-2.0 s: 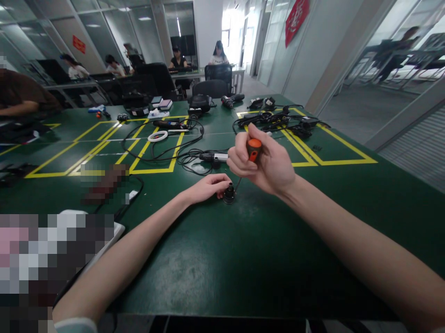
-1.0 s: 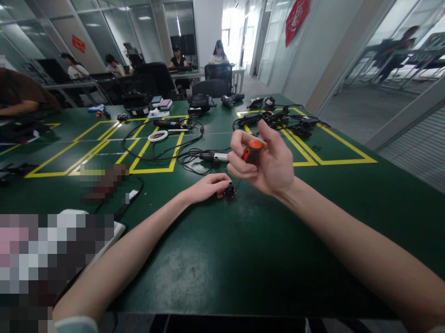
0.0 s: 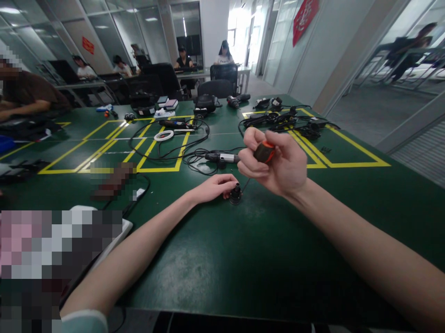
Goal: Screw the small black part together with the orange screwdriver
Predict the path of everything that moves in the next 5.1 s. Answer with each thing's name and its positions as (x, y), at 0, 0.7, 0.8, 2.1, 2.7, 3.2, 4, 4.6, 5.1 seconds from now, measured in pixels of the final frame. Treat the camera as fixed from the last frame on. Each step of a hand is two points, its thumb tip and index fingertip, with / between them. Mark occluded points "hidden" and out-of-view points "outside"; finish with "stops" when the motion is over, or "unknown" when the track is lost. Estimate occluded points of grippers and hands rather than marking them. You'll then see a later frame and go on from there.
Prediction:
left hand: (241, 185)/(236, 190) (240, 185)/(236, 190) (241, 184)/(236, 190) (241, 177)/(237, 190) (245, 183)/(240, 192) (244, 182)/(239, 191) (233, 200)/(239, 190) (239, 206)/(239, 191) (239, 205)/(243, 193)
right hand: (260, 119)/(259, 152) (250, 127)/(258, 157) (253, 120)/(260, 156) (252, 119)/(260, 160) (253, 123)/(266, 160) (256, 123)/(271, 155) (259, 119)/(261, 149) (258, 117)/(265, 155) (256, 115)/(262, 153)

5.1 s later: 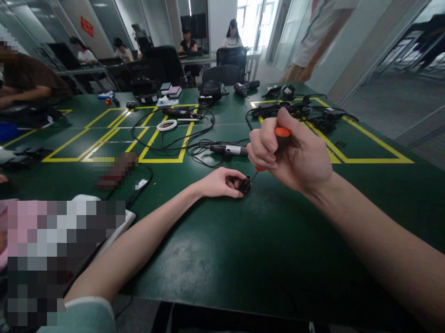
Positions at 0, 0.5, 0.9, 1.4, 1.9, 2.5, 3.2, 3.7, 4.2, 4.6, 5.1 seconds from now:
left hand: (245, 199)/(248, 187) (243, 199)/(246, 187) (243, 199)/(245, 186) (243, 199)/(244, 187) (244, 200)/(242, 191) (244, 203)/(242, 193) (238, 196)/(246, 188) (241, 181)/(239, 189) stops
right hand: (276, 98)/(277, 145) (282, 91)/(279, 138) (273, 107)/(268, 146) (271, 100)/(269, 149) (278, 103)/(267, 155) (281, 104)/(273, 162) (284, 103)/(270, 144) (275, 118)/(261, 153) (280, 108)/(268, 149) (284, 106)/(266, 146) (279, 114)/(262, 149)

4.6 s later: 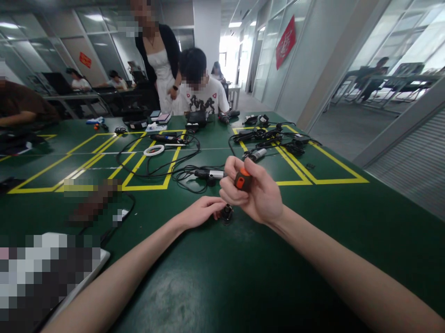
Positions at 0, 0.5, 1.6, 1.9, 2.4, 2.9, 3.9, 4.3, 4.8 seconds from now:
right hand: (245, 153)/(238, 181) (241, 159)/(235, 184) (241, 147)/(235, 186) (248, 150)/(235, 182) (238, 167)/(233, 184) (218, 193)/(243, 196) (229, 208)/(230, 198) (229, 203)/(229, 198) (224, 209)/(228, 203)

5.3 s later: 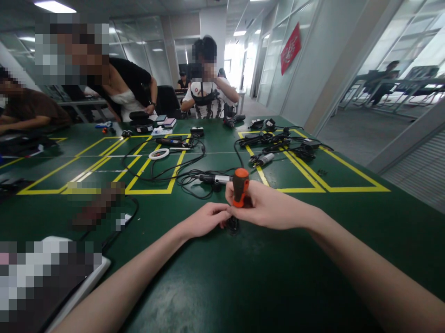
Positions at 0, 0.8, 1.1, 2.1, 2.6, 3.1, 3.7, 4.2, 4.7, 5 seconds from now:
orange and black screwdriver: (239, 191) (247, 180) (245, 184) (250, 188) (247, 189) (248, 189) (250, 189) (249, 189) (245, 188) (244, 189)
small black part: (232, 223) (233, 213) (234, 217) stops
left hand: (233, 215)/(227, 224) (235, 214)/(230, 221) stops
right hand: (230, 215)/(232, 210) (236, 221)/(231, 206) (232, 214)/(232, 208) (232, 217)/(232, 205) (232, 217)/(231, 205) (232, 218)/(229, 205) (232, 218)/(228, 206) (231, 217)/(227, 205) (233, 217)/(228, 205) (228, 216)/(231, 209)

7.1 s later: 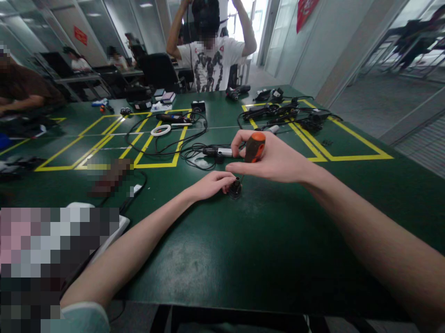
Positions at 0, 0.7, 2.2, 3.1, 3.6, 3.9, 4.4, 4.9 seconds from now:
orange and black screwdriver: (253, 151) (246, 148) (245, 150) (249, 154) (259, 153) (246, 152) (255, 153) (240, 155)
left hand: (237, 179)/(236, 189) (236, 179)/(236, 189) (237, 179)/(235, 188) (236, 180)/(235, 189) (236, 179)/(237, 187) (236, 180)/(237, 188) (236, 179)/(235, 188) (238, 204)/(238, 189)
right hand: (228, 170)/(238, 159) (226, 163)/(240, 161) (230, 171)/(239, 170) (230, 179)/(238, 168) (228, 169)/(241, 171) (234, 175)/(237, 166) (228, 171)/(238, 170) (234, 179)/(229, 165)

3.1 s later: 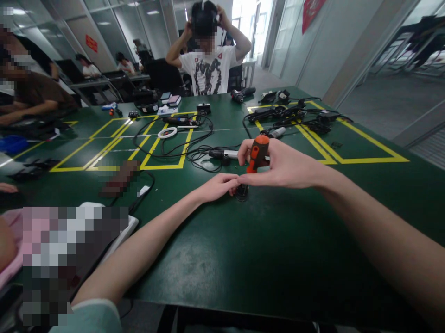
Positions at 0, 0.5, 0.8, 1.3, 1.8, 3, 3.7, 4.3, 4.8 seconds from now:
orange and black screwdriver: (257, 156) (266, 155) (253, 155) (263, 155) (248, 157) (244, 163) (252, 162) (266, 139) (301, 186)
small black part: (241, 191) (241, 188) (241, 189) (241, 189) (240, 190) (229, 186) (231, 183) (238, 181) (244, 189)
left hand: (242, 182)/(241, 191) (242, 181)/(243, 189) (242, 182)/(242, 190) (242, 181)/(241, 190) (244, 206)/(244, 191) (234, 174)/(229, 189) (234, 172)/(230, 187) (244, 191)/(239, 177) (241, 192)/(243, 188)
right hand: (237, 181)/(245, 170) (235, 171)/(248, 173) (241, 177)/(244, 168) (235, 173)/(245, 172) (242, 182)/(236, 167) (240, 173)/(239, 175) (240, 176)/(252, 175) (250, 134)/(259, 151) (287, 183)/(286, 188)

